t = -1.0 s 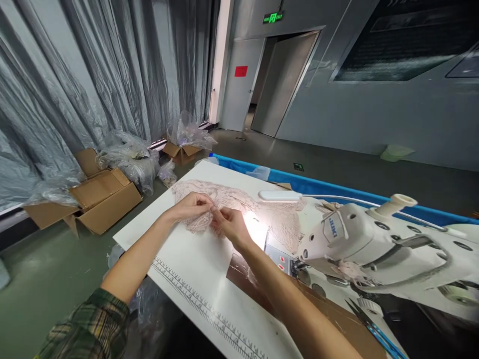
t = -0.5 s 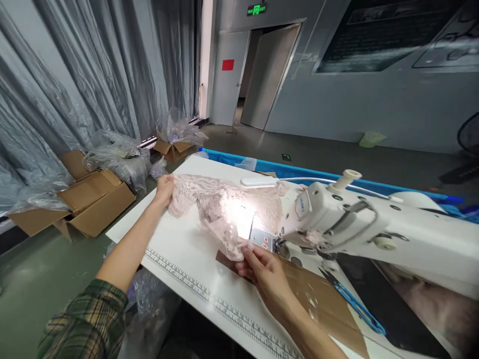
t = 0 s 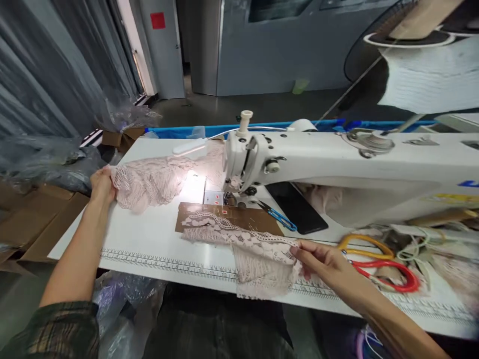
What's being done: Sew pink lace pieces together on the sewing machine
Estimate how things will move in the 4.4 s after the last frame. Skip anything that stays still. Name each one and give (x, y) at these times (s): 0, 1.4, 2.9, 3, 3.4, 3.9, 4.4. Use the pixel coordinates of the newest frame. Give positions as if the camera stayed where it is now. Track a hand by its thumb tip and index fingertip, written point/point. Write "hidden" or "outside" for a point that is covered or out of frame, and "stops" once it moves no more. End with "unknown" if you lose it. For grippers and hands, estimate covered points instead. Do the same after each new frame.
pink lace piece: (251, 255) (239, 232) (202, 227) (202, 227) (203, 221) stops
right hand: (282, 248)/(291, 261) (257, 218)/(258, 213) (232, 218)/(220, 209) (231, 218)/(220, 209) (232, 218)/(221, 208) (229, 214)/(220, 203) (230, 223)/(219, 215)

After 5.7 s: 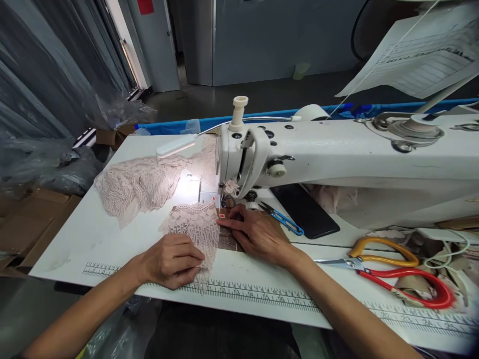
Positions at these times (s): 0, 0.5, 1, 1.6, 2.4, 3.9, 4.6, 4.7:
pink lace piece: (198, 230) (196, 230) (196, 228) (197, 227) (194, 237) (201, 239) stops
left hand: (198, 264)/(202, 269) (197, 261)/(202, 266) (197, 263)/(203, 263) (199, 262)/(202, 265) (201, 204)/(199, 205) (216, 216)/(220, 206) stops
right hand: (232, 228)/(216, 222) (233, 238)/(214, 232) (230, 237)/(214, 230) (232, 239)/(213, 232) (229, 238)/(213, 232) (231, 233)/(217, 225) (232, 229)/(220, 221) (235, 226)/(223, 217)

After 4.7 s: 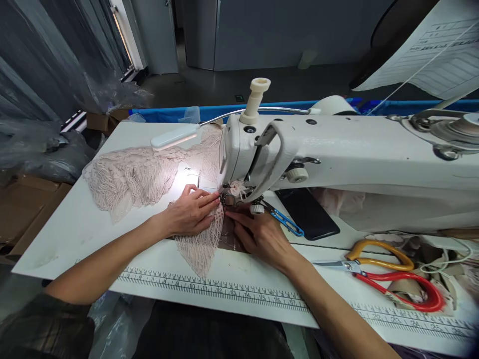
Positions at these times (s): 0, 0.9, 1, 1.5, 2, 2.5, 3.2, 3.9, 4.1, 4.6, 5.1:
pink lace piece: (201, 237) (201, 237) (200, 238) (200, 239) (200, 238) (200, 237) (199, 236) (203, 234) (204, 230) (203, 217) (198, 207)
left hand: (214, 216)/(219, 203) (214, 218)/(220, 204) (214, 219)/(220, 205) (213, 219)/(219, 205) (212, 219)/(217, 204) (213, 218)/(217, 206) (213, 219)/(220, 204) (215, 216)/(220, 207) (217, 212)/(219, 202) (214, 201)/(215, 192) (208, 243)/(203, 234)
right hand: (234, 225)/(222, 215) (233, 228)/(223, 219) (233, 228)/(223, 220) (235, 228)/(220, 217) (233, 228)/(218, 215) (233, 228)/(218, 216) (229, 226)/(219, 217) (230, 223)/(220, 212) (230, 220)/(221, 208) (229, 225)/(218, 212) (242, 216)/(230, 209)

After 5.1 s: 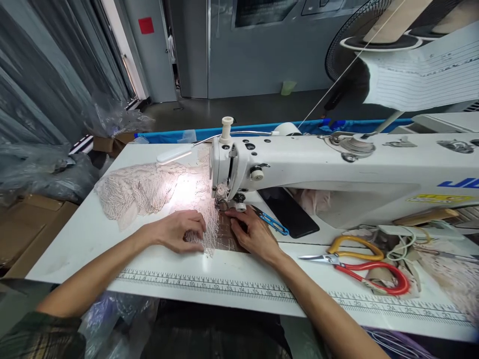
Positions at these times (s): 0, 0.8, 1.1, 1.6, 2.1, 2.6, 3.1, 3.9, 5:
left hand: (206, 242)/(201, 236) (196, 225)/(209, 223) (195, 225)/(212, 219) (194, 231)/(205, 230) (206, 236)/(212, 237) (210, 241)/(215, 240) (209, 237)/(209, 237) (211, 240)/(212, 237) (209, 231)/(216, 225)
right hand: (234, 219)/(224, 213) (222, 228)/(218, 225) (222, 238)/(215, 237) (223, 245)/(213, 243) (233, 214)/(222, 214) (227, 225)/(215, 218) (227, 222)/(216, 215) (228, 228)/(215, 224) (231, 218)/(221, 210)

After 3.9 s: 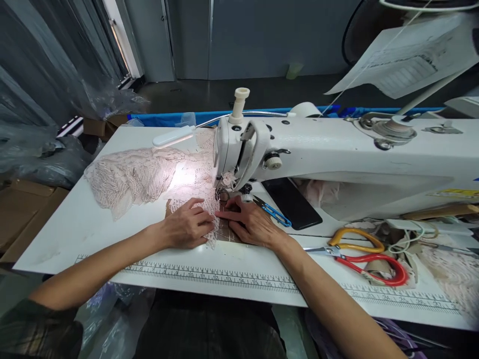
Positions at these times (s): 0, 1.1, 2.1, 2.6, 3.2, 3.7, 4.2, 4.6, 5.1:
left hand: (210, 231)/(212, 227) (209, 221)/(216, 216) (211, 221)/(214, 224) (211, 215)/(210, 216) (211, 226)/(215, 225) (213, 228)/(211, 230) (212, 224)/(213, 225) (210, 216)/(210, 219) (210, 225)/(211, 227)
right hand: (229, 218)/(215, 214) (232, 208)/(221, 199) (236, 206)/(223, 204) (231, 213)/(217, 203) (229, 217)/(217, 207) (230, 218)/(215, 210) (229, 220)/(216, 213) (237, 206)/(226, 205) (229, 215)/(217, 205)

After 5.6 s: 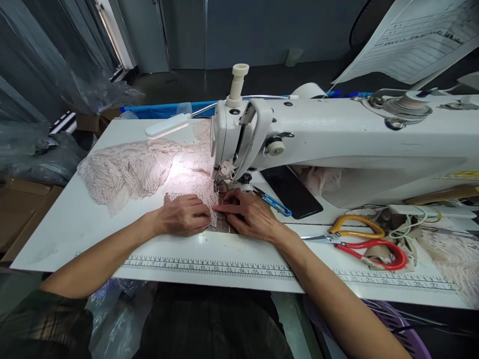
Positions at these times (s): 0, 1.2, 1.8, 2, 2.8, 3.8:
pink lace piece: (193, 190) (193, 185) stops
left hand: (209, 220)/(208, 222) (207, 214)/(211, 216) (212, 206)/(212, 208) (209, 210)/(211, 209) (207, 193)/(209, 196) (212, 202)/(213, 205)
right hand: (227, 214)/(213, 208) (226, 209)/(214, 200) (226, 206)/(216, 196) (233, 198)/(223, 193) (226, 209)/(215, 200) (228, 216)/(212, 209)

